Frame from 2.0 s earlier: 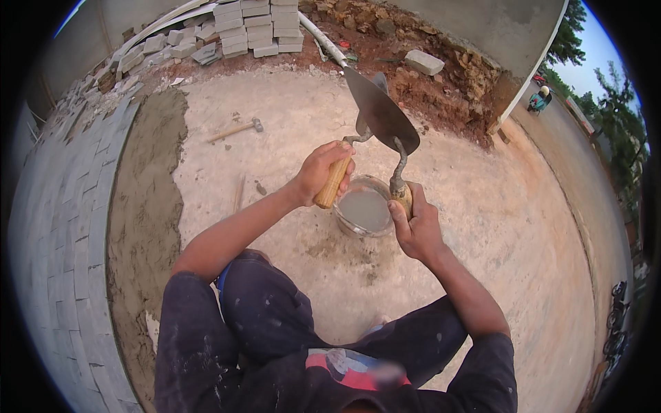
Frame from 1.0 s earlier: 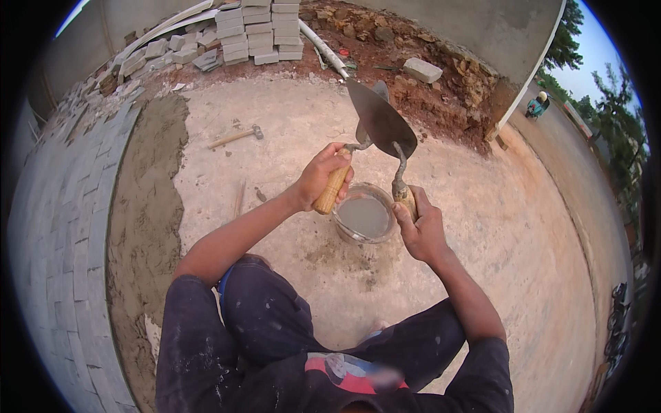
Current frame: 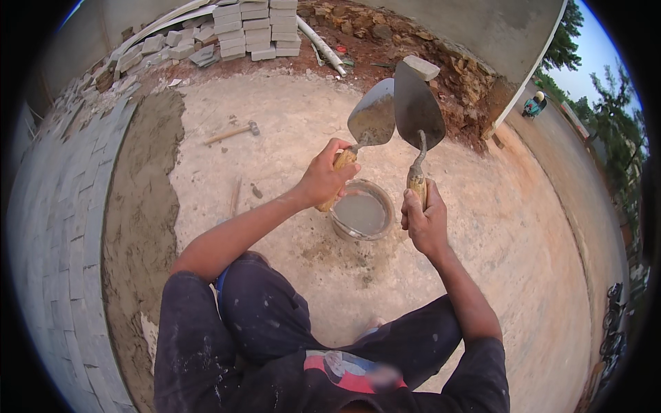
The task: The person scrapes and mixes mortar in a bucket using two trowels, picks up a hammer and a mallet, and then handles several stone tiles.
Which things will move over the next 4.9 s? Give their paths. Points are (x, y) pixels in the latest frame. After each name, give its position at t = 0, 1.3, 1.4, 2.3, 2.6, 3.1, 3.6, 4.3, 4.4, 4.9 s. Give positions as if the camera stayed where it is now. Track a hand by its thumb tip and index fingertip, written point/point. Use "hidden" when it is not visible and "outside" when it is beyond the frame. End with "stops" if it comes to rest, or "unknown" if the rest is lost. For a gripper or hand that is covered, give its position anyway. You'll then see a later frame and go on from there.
large dark trowel with stained handle: (421, 134) (413, 146) (418, 144) (408, 138) (389, 143) (416, 139) (430, 138) (395, 147) (420, 143) (417, 144)
left hand: (358, 167)/(351, 152) (355, 151)/(349, 149) (357, 152)/(350, 151) (358, 146)/(356, 148) (360, 150)/(357, 152) (367, 159)/(361, 159) (372, 162)/(366, 158) (370, 167)/(364, 162) (372, 166)/(365, 161) (374, 173)/(367, 164)
right hand: (405, 191)/(407, 190) (416, 184)/(426, 171) (415, 183)/(422, 172) (406, 178)/(422, 160) (400, 184)/(414, 168) (407, 181)/(422, 167) (410, 181)/(426, 166) (404, 187)/(418, 171) (411, 183)/(427, 167) (413, 182)/(428, 166)

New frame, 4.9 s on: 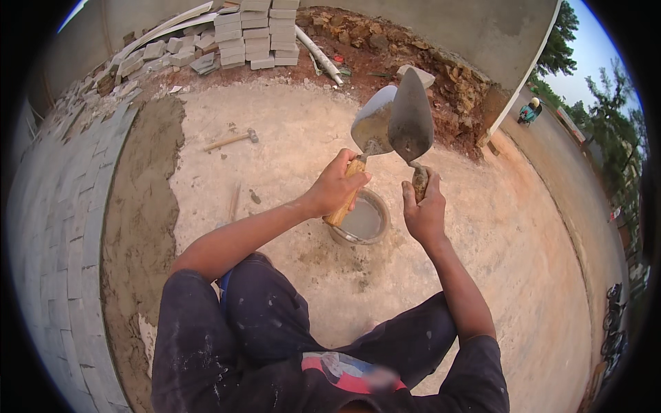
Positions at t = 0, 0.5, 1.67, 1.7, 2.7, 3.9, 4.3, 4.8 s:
small trowel with light wooden handle: (372, 141) (369, 147) (373, 147) (374, 147) (359, 147) (354, 139) (360, 139) (355, 141)
large dark trowel with stained handle: (410, 148) (393, 153) (407, 148) (416, 147) (382, 160) (383, 156) (410, 146) (388, 150)
left hand: (369, 175)/(362, 167) (372, 185)/(363, 173) (366, 185)/(356, 167) (366, 184)/(356, 166) (362, 187)/(352, 167) (363, 169)/(356, 166) stops
right hand: (406, 184)/(420, 168) (401, 185)/(415, 170) (403, 183)/(418, 168) (407, 180)/(423, 165) (398, 191)/(408, 173) (387, 194)/(400, 181) (398, 181)/(415, 170) (388, 188)/(404, 175)

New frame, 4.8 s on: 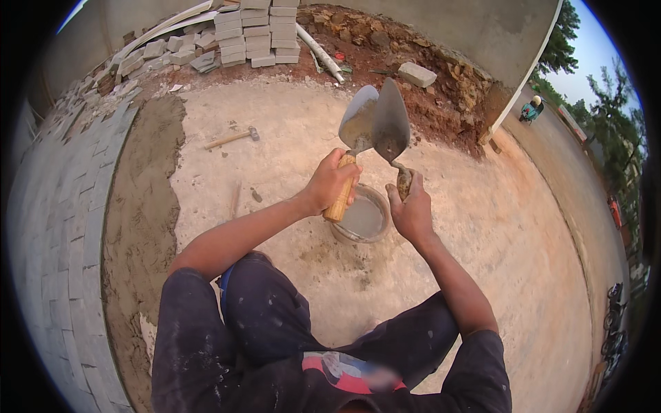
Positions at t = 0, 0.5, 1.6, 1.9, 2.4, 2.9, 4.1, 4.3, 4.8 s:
small trowel with light wooden handle: (356, 138) (351, 145) (324, 215) (327, 217) (330, 214) stops
large dark trowel with stained handle: (390, 148) (378, 158) (460, 232) (450, 230) (442, 231) (441, 230) (438, 233) stops
left hand: (361, 167)/(354, 164) (361, 173)/(354, 168) (342, 232)/(342, 227) (345, 231)/(344, 230) (354, 226)/(351, 227) (347, 226)/(348, 226) (352, 225)/(352, 222) (355, 223)/(355, 218) (355, 221)/(354, 218)
right hand: (390, 186)/(406, 173) (390, 191)/(405, 177) (444, 264)/(450, 256) (437, 263)/(442, 253) (433, 263)/(439, 252) stops

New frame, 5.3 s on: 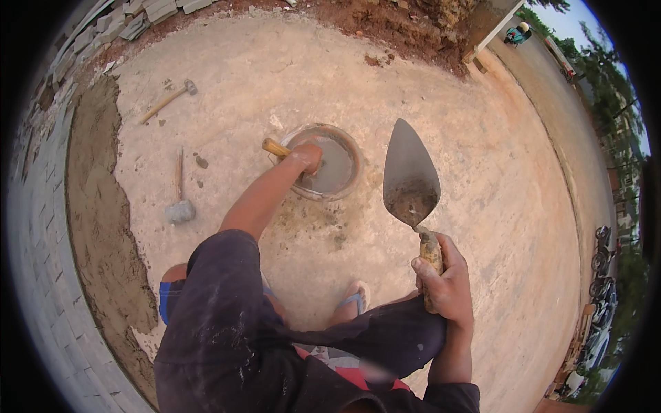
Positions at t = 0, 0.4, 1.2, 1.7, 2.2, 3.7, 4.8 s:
small trowel with light wooden handle: (284, 153) (300, 147) (228, 157) (239, 172) (230, 173) (227, 171) (219, 157)
large dark trowel with stained handle: (412, 210) (383, 179) hidden hidden hidden hidden (354, 141)
left hand: (314, 174)/(308, 163) (297, 154)/(295, 139) (221, 164)/(214, 160) (233, 177)/(223, 176) (226, 180)/(214, 179) (223, 177)/(211, 174) (209, 150)/(213, 159)
right hand: (415, 261)/(421, 240) (402, 218)/(411, 200) (339, 183)/(339, 175) (328, 182)/(329, 178) (327, 175)/(327, 174) (329, 165)/(330, 161) (369, 163)/(378, 150)

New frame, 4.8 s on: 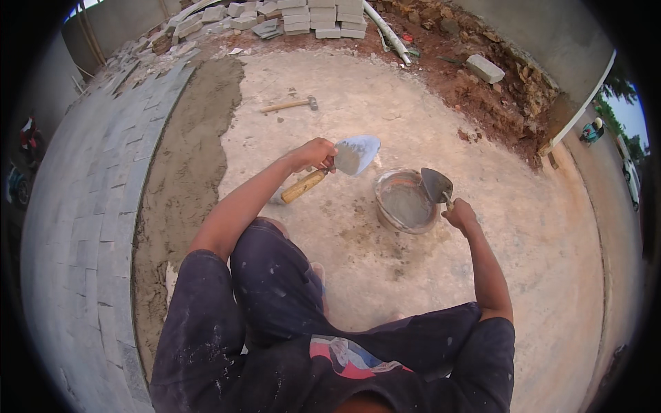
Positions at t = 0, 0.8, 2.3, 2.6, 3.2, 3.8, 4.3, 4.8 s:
small trowel with light wooden handle: (343, 160) (380, 172) (383, 150) (384, 150) (385, 148) (381, 143) (384, 139) (384, 134)
large dark trowel with stained handle: (440, 193) (435, 150) (403, 140) (404, 141) (412, 134) (399, 144) (400, 139) (416, 139)
left hand: (338, 151)/(337, 160) (372, 181)/(381, 172) (381, 158)/(384, 155) (382, 159)/(385, 155) (380, 156)/(386, 148) (379, 154)/(385, 144) (380, 150)/(387, 142) (377, 145)/(384, 138)
right hand: (446, 215)/(455, 207) (422, 172)/(428, 168) (397, 191)/(407, 169) (397, 190)/(407, 167) (406, 186)/(418, 166) (398, 194)/(409, 175) stops

